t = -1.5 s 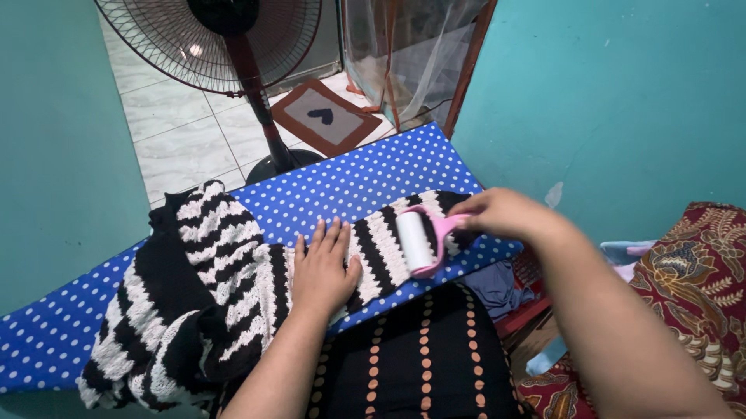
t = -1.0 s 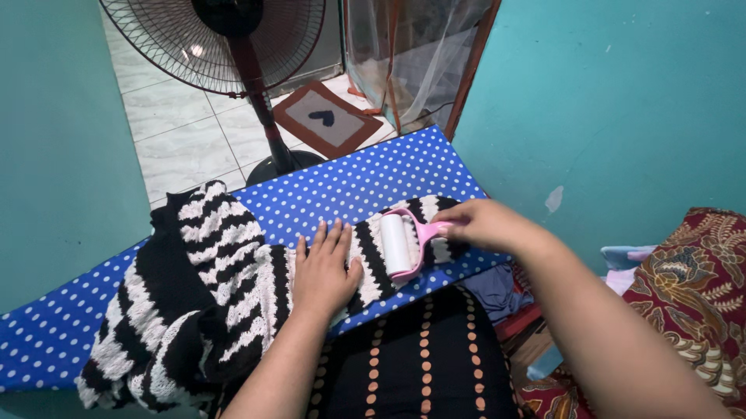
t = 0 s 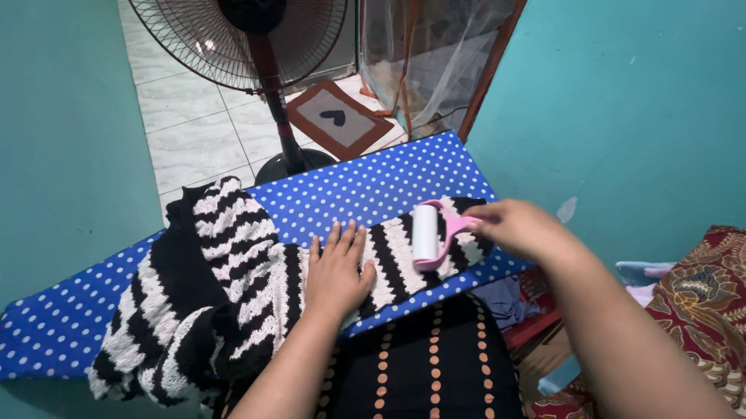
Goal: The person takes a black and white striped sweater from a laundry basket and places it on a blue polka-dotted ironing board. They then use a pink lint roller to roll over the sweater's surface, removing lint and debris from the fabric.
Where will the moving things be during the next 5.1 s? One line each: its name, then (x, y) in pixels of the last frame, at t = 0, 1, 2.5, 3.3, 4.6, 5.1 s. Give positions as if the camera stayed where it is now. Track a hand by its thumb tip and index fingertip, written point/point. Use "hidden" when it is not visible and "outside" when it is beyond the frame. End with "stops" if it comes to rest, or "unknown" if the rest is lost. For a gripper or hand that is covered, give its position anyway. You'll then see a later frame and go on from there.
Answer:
black and white striped sweater: (241, 287) (241, 287) (241, 287) (241, 287) (235, 319) (154, 201)
pink lint roller: (442, 230) (410, 230) (430, 231) (399, 226) (439, 197) (454, 193)
left hand: (369, 262)/(360, 226) (365, 262)/(356, 227) (364, 263)/(354, 227) (359, 263)/(348, 228) (242, 295)/(280, 293) outside
right hand: (469, 228)/(467, 216) (440, 234)/(435, 219) (464, 233)/(456, 219) (426, 229)/(424, 214) (458, 191)/(453, 181) (280, 377)/(286, 314)

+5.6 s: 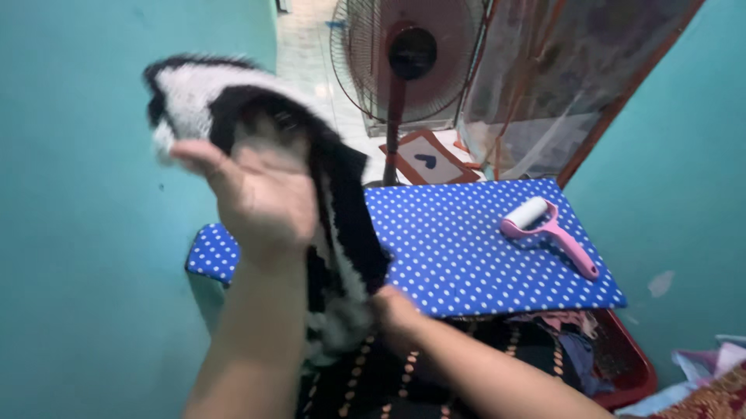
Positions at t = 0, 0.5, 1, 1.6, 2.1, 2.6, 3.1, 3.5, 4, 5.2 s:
black and white striped sweater: (309, 186) (342, 253) (385, 324) (409, 278) (392, 288) (383, 275) (386, 279) (376, 275) stops
pink lint roller: (544, 226) (544, 226) (544, 226) (544, 226) (544, 226) (546, 257) (600, 218) (473, 237) (451, 227) (462, 237)
left hand: (150, 164)/(195, 106) (198, 159)/(180, 159) (437, 256)/(429, 245) (347, 194)/(326, 195) (426, 246)/(417, 228) (433, 253)/(410, 225) (436, 294)/(431, 254) (394, 242)/(395, 227) (394, 236)/(398, 228) (403, 235)/(402, 229)
right hand: (372, 317)/(374, 308) (522, 208)/(529, 186) (457, 282)/(463, 262) (558, 232)/(566, 225) (548, 269)/(565, 252) (560, 309)/(566, 282) (630, 258)/(638, 251) (506, 271)/(494, 253) (484, 262)/(472, 245) (500, 272)/(489, 255)

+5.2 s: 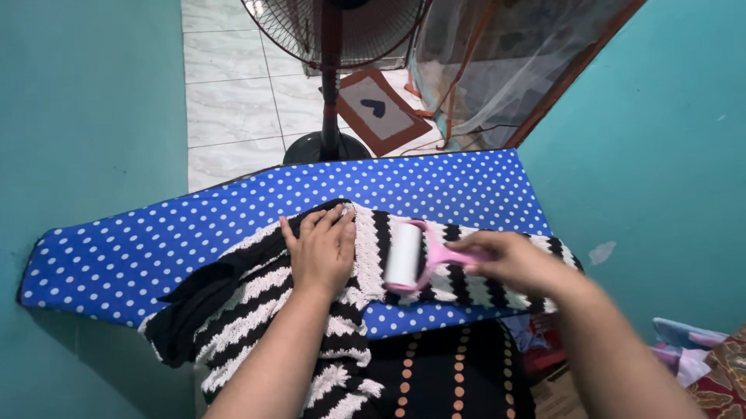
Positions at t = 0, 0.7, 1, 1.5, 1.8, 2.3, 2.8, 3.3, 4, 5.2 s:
pink lint roller: (424, 255) (428, 268) (387, 261) (442, 233) (390, 220) (396, 222) (469, 250) (499, 262) (504, 269) (488, 284)
left hand: (351, 226)/(351, 214) (351, 225)/(347, 214) (352, 226)/(346, 214) (354, 235)/(347, 215) (349, 229)/(350, 214) (346, 231)/(342, 206) (365, 239)/(351, 212) (360, 241)/(348, 212) stops
right hand: (465, 270)/(452, 247) (463, 280)/(451, 257) (423, 282)/(413, 257) (479, 254)/(470, 232) (420, 256)/(419, 226) (433, 236)/(421, 215) (506, 265)/(497, 243) (527, 274)/(517, 252) (530, 279)/(519, 258) (512, 292)/(495, 268)

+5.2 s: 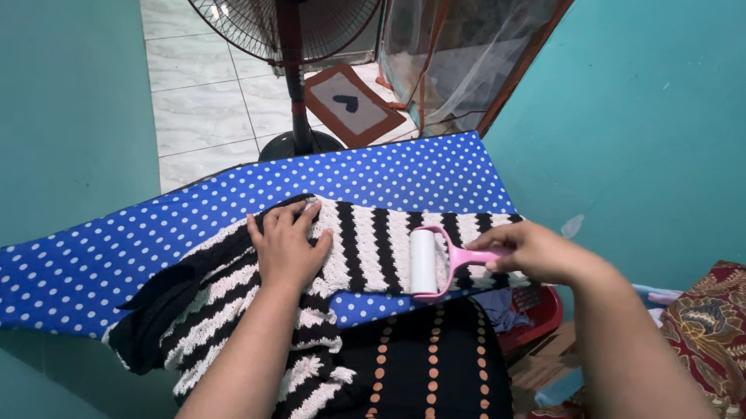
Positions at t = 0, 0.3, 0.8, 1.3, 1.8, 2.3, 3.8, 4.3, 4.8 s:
pink lint roller: (444, 260) (381, 260) (399, 256) (440, 262) (459, 261) (439, 243) (457, 230) (439, 233) (466, 237)
left hand: (329, 233)/(317, 205) (328, 232)/(315, 204) (327, 230)/(315, 202) (329, 231)/(315, 203) (328, 233)/(314, 206) (327, 232)/(313, 205) (367, 230)/(353, 206) (392, 217)/(397, 203) (360, 238)/(339, 198)
right hand: (482, 270)/(466, 249) (421, 276)/(407, 251) (438, 272)/(421, 246) (471, 273)/(458, 248) (488, 267)/(477, 247) (476, 252)/(460, 233) (503, 252)/(483, 222) (493, 252)/(473, 220) (506, 251)/(489, 227)

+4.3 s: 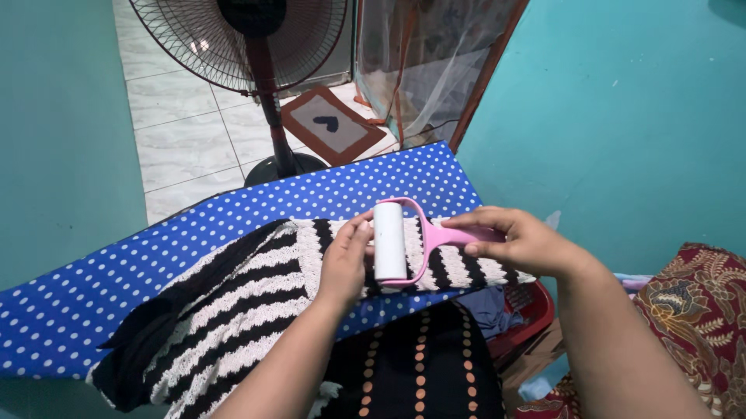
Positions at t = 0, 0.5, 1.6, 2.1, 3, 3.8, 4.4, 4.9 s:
black and white striped sweater: (282, 300) (266, 299) (256, 303) stops
pink lint roller: (413, 240) (444, 242) (429, 242) (394, 238) (429, 265) (477, 242) stops
left hand: (368, 228)/(374, 214) (342, 252)/(320, 214) (336, 256)/(330, 227) (331, 253)/(329, 227) (330, 252)/(327, 225) (327, 254)/(327, 226) (329, 254)/(320, 227) (328, 255)/(320, 227)
right hand: (464, 254)/(444, 225) (482, 252)/(465, 230) (463, 254)/(451, 230) (426, 255)/(415, 227) (456, 272)/(439, 248) (508, 247)/(500, 229) (508, 256)/(494, 233) (510, 257)/(496, 232)

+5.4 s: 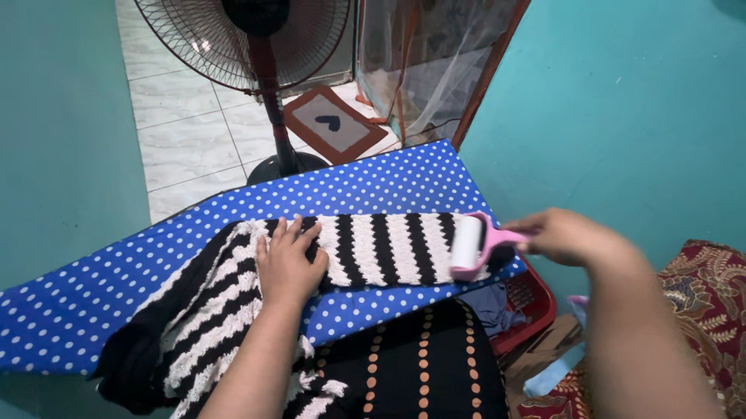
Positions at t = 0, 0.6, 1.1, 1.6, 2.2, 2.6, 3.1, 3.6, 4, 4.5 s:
pink lint roller: (484, 242) (485, 243) (494, 184) (473, 232) (483, 231) (458, 248) (478, 253) (483, 250) (474, 240) (462, 247)
left hand: (323, 251)/(317, 226) (321, 253)/(315, 227) (309, 251)/(307, 225) (305, 252)/(305, 225) (304, 251)/(303, 225) stops
right hand: (513, 250)/(498, 225) (517, 251)/(501, 229) (535, 204)/(529, 183) (506, 244)/(493, 219) (519, 243)/(502, 219) (492, 249)/(476, 229) (511, 262)/(493, 239) (522, 254)/(502, 234) (513, 244)/(497, 225) (494, 256)/(478, 233)

